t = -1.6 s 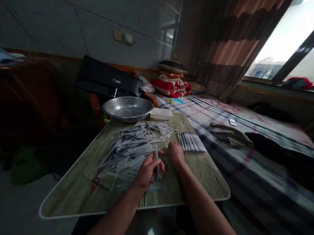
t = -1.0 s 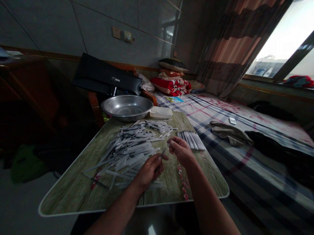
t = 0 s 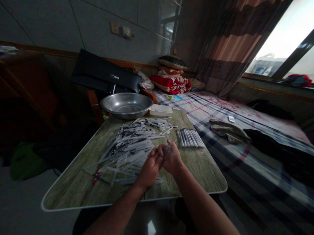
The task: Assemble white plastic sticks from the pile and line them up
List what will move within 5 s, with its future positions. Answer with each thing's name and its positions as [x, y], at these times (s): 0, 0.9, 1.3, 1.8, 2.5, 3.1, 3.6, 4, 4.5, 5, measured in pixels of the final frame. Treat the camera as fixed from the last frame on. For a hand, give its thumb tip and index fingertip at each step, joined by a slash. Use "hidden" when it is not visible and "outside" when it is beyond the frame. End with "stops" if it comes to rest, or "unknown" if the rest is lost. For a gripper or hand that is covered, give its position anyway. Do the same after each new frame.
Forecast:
white plastic pen: [165, 151] [163, 150] [169, 158] [192, 138] [188, 137] [186, 137] hidden hidden hidden hidden
translucent pen cap: [168, 148] [166, 147] [175, 157] hidden hidden hidden hidden hidden hidden hidden
left hand: [163, 155]/[167, 152] [164, 155]/[166, 155] [168, 162]/[169, 163] [162, 159]/[163, 148] [161, 159]/[165, 153] [161, 159]/[164, 153] [163, 160]/[167, 159] stops
right hand: [169, 139]/[164, 156] [170, 139]/[163, 148] [175, 154]/[176, 156] [193, 137]/[195, 139] [187, 142]/[189, 141] [191, 140]/[189, 142] [178, 141]/[176, 142] [171, 135]/[167, 134] [166, 134]/[163, 134] [169, 134]/[169, 131]

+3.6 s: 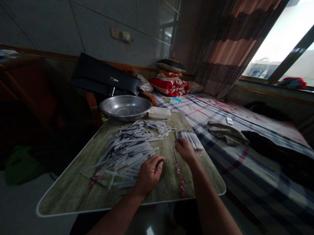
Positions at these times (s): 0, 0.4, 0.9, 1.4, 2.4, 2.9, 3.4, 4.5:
white plastic pen: hidden hidden [164, 133] [167, 134] [151, 151] [151, 153] [146, 150] [154, 151]
thin pen refill: hidden hidden hidden hidden hidden [155, 141] [167, 145] [158, 152]
left hand: [162, 163]/[166, 162] [162, 162]/[167, 162] [162, 163]/[167, 162] [163, 162]/[166, 160] [151, 151]/[153, 151] [150, 149]/[153, 150] [148, 149]/[147, 147] [154, 152]/[153, 150]
right hand: [176, 143]/[174, 144] [169, 138]/[166, 137] [165, 136]/[162, 136] [167, 136]/[167, 134] unknown

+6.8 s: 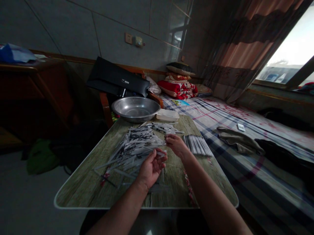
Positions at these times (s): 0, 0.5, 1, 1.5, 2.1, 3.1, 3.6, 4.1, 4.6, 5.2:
white plastic pen: [160, 154] [159, 152] [158, 151] [160, 151] [161, 153] [161, 152] [157, 152] [154, 153] [149, 149] [160, 151]
small pen tip: [166, 138] [167, 142] [165, 150] [167, 151] [168, 153] [167, 153] hidden hidden hidden hidden
left hand: [156, 151]/[159, 152] [155, 151]/[157, 150] [156, 150]/[157, 149] [160, 152]/[160, 150] [161, 153]/[161, 151] [160, 152]/[161, 152] [154, 150]/[155, 151] [155, 151]/[156, 152] [154, 151]/[153, 148] [162, 154]/[164, 154]
right hand: [165, 140]/[166, 138] [168, 145]/[167, 142] [165, 153]/[166, 150] [168, 149]/[169, 158] [169, 150]/[169, 159] [168, 151]/[168, 159] [163, 156]/[163, 153] [162, 154]/[162, 157] [165, 155]/[162, 149] [172, 151]/[169, 146]

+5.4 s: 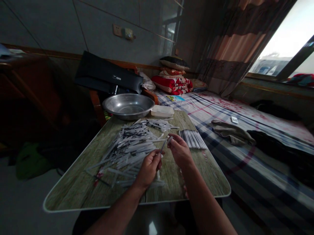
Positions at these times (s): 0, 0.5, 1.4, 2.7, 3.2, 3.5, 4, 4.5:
white plastic pen: [161, 149] [164, 149] [166, 150] [168, 153] [191, 141] [188, 139] stops
translucent pen cap: [170, 139] [174, 137] [171, 144] [175, 150] hidden hidden hidden hidden
left hand: [161, 153]/[164, 154] [163, 154]/[166, 155] [164, 157]/[168, 153] [165, 159]/[167, 157] [159, 156]/[157, 144] [159, 156]/[158, 146] [159, 157]/[160, 147] [159, 157]/[161, 150]
right hand: [171, 140]/[169, 136] [175, 137]/[174, 133] [176, 135]/[169, 143] [176, 144]/[174, 148] [191, 140]/[195, 140] [188, 143]/[189, 143] [187, 146]/[188, 145] [190, 147]/[187, 146]

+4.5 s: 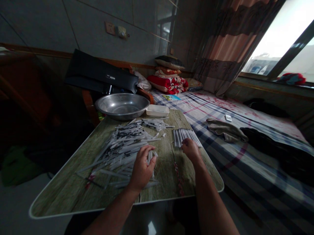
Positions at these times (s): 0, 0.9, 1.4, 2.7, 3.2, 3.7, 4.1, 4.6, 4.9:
white plastic pen: [153, 140] [153, 140] [153, 140] [140, 155] [142, 155] [145, 157] [146, 157] [151, 161] [149, 158]
thin pen refill: hidden hidden hidden hidden [150, 132] [159, 137] [161, 140] [163, 144] [154, 146]
left hand: [153, 157]/[155, 150] [152, 156]/[155, 150] [148, 153]/[150, 151] [141, 148]/[139, 143] [146, 149]/[142, 143] [149, 154]/[149, 141] [150, 154]/[151, 142] [155, 157]/[158, 148] [153, 153]/[155, 145]
right hand: [184, 146]/[181, 145] [178, 148]/[174, 148] [161, 142]/[157, 140] [152, 143]/[148, 138] [157, 137]/[156, 137] [167, 137]/[167, 137] [168, 137]/[168, 137] [168, 136]/[170, 134] [157, 140]/[151, 142]

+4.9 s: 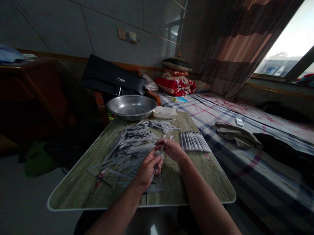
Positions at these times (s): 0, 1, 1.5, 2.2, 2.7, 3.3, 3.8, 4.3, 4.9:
small pen tip: hidden hidden hidden hidden hidden hidden [162, 128] [164, 142] [165, 145]
left hand: [161, 155]/[162, 147] [158, 155]/[160, 146] [157, 153]/[158, 148] [158, 153]/[161, 153] [155, 154]/[160, 155] [157, 155]/[161, 156] [157, 154]/[161, 155] [158, 154]/[163, 155] [160, 156]/[164, 157]
right hand: [165, 142]/[158, 143] [169, 143]/[167, 143] [164, 139]/[163, 138] [164, 145]/[162, 142] [154, 131]/[153, 131] [154, 132]/[152, 131] [163, 129]/[162, 128] [168, 143]/[166, 141] [170, 145]/[167, 143]

